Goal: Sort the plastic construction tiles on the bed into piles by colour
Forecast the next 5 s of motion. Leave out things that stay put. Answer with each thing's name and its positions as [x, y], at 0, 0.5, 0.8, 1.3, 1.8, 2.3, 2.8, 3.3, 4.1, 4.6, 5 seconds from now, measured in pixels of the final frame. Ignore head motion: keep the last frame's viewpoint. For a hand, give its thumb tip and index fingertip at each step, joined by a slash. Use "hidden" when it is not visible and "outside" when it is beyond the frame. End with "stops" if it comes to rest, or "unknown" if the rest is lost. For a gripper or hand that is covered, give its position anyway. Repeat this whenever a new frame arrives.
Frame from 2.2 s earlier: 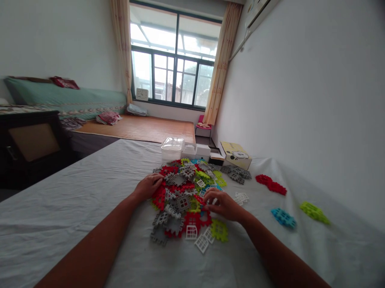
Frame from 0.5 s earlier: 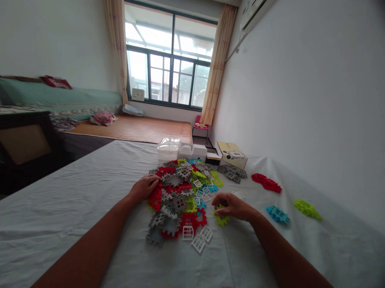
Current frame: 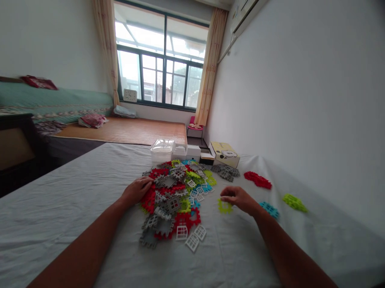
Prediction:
lime green square window tile: [225, 206] [308, 204] [297, 204] stops
white lattice window piece: [200, 190] [200, 190] [200, 190] [201, 191] [201, 193] [229, 193] hidden hidden hidden hidden hidden
white lattice window piece: [200, 197] [200, 197] [200, 197] [200, 197] [200, 197] [200, 197] [200, 197] [206, 198] [238, 197] [238, 197] hidden
right hand: [222, 200]/[222, 198] [312, 203]/[304, 201] [313, 205]/[308, 203] [202, 202]/[196, 194] [201, 200]/[197, 198] [231, 188]/[227, 188] [209, 197]/[205, 194] [209, 202]/[210, 201] [208, 198]/[206, 187] [211, 195]/[208, 190] [216, 194]/[208, 188]

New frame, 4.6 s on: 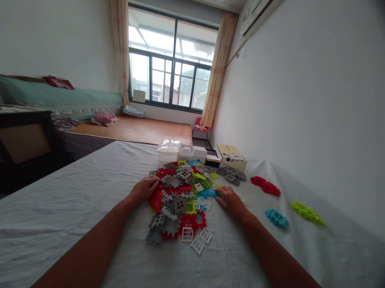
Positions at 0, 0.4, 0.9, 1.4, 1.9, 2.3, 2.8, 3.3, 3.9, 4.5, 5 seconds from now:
small lime green tile: [218, 186] [221, 188] [224, 190] [224, 190] [224, 190] [224, 190] [221, 192] [220, 192] [223, 191] [299, 201] [298, 207]
white lattice window piece: [207, 205] [207, 205] [207, 205] [211, 202] [209, 199] [234, 193] hidden hidden hidden [235, 196] [235, 196]
right hand: [217, 198]/[215, 192] [222, 197]/[214, 190] [238, 193]/[231, 188] [210, 204]/[205, 199] [213, 201]/[206, 196] [231, 192]/[228, 188] [223, 192]/[222, 192] [220, 196]/[219, 193] [223, 192]/[221, 188] [300, 194]/[298, 190] unknown

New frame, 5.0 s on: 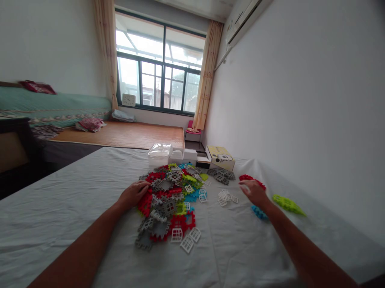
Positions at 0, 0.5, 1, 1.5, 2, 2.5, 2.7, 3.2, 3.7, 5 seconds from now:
white lattice window piece: [203, 197] [203, 197] [220, 193] [225, 195] hidden hidden hidden hidden hidden hidden
heap of mixed-colour tiles: [168, 203] [168, 203] [168, 203] [168, 203] [170, 202] [163, 206] [164, 209] [164, 207] [163, 207] [162, 193]
left hand: [149, 187]/[152, 186] [149, 187]/[153, 187] [150, 187]/[153, 186] [150, 186]/[153, 186] [148, 183]/[152, 186] [142, 180]/[146, 182] [140, 180]/[144, 183] [143, 182]/[147, 186] [143, 181]/[147, 181] [166, 191]/[171, 176]

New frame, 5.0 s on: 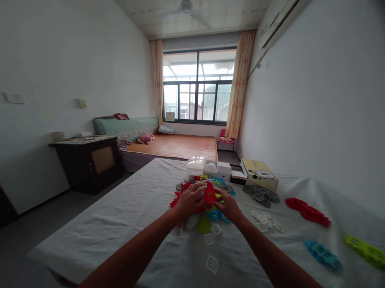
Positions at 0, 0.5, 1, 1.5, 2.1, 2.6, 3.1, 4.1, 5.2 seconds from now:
grey plastic tile: hidden hidden hidden hidden [229, 188] [229, 188] [229, 188] [254, 188] [254, 188]
left hand: [204, 202]/[208, 189] [184, 182]/[186, 183] [183, 185]/[187, 188] [185, 184]/[187, 187] [190, 184]/[189, 187] [189, 186]/[190, 190] stops
right hand: [216, 203]/[214, 190] [199, 251]/[195, 243] [211, 217]/[207, 211] [210, 217]/[207, 210] [257, 216]/[255, 209] [258, 218]/[256, 218] [232, 191]/[230, 189] [230, 195]/[229, 192] [248, 202]/[247, 202]

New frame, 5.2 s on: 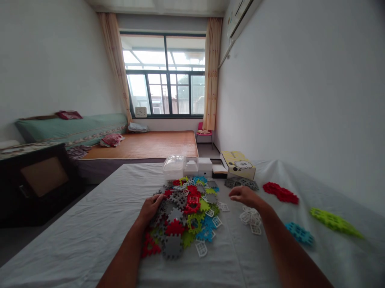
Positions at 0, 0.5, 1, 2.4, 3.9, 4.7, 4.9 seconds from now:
white lattice window piece: [224, 206] [223, 204] [246, 207] [246, 207] hidden hidden hidden
lime green plastic tile: [211, 198] [211, 198] [211, 198] [211, 192] [320, 213] [316, 212] [316, 212]
lime green toothed tile: [205, 206] [205, 206] [205, 206] [205, 206] [205, 206] [204, 205] [217, 201]
right hand: [232, 200]/[231, 199] [227, 204]/[226, 203] [246, 207]/[251, 210] [219, 199]/[216, 195] [321, 201]/[319, 196] [206, 207]/[203, 203] [222, 197]/[219, 196]

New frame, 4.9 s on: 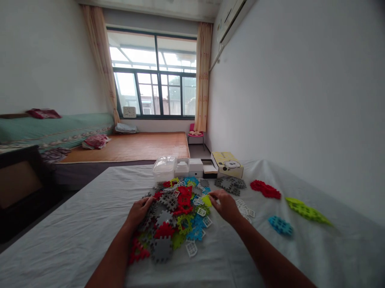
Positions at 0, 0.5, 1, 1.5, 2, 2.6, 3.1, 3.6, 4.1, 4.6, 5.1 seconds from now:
lime green toothed tile: [207, 201] [299, 206] [315, 221] [315, 221] [315, 221] [315, 221] [315, 221] hidden hidden hidden hidden
lime green lattice tile: hidden hidden [201, 210] [205, 211] [217, 199] [265, 189] [302, 211] [302, 211] [302, 211] hidden hidden
lime green open frame tile: [185, 223] [185, 223] [185, 223] [185, 223] [185, 223] [185, 223] [185, 223] [186, 223] [218, 198] [302, 210] [301, 213]
right hand: [212, 197]/[209, 196] [303, 203]/[303, 198] unknown

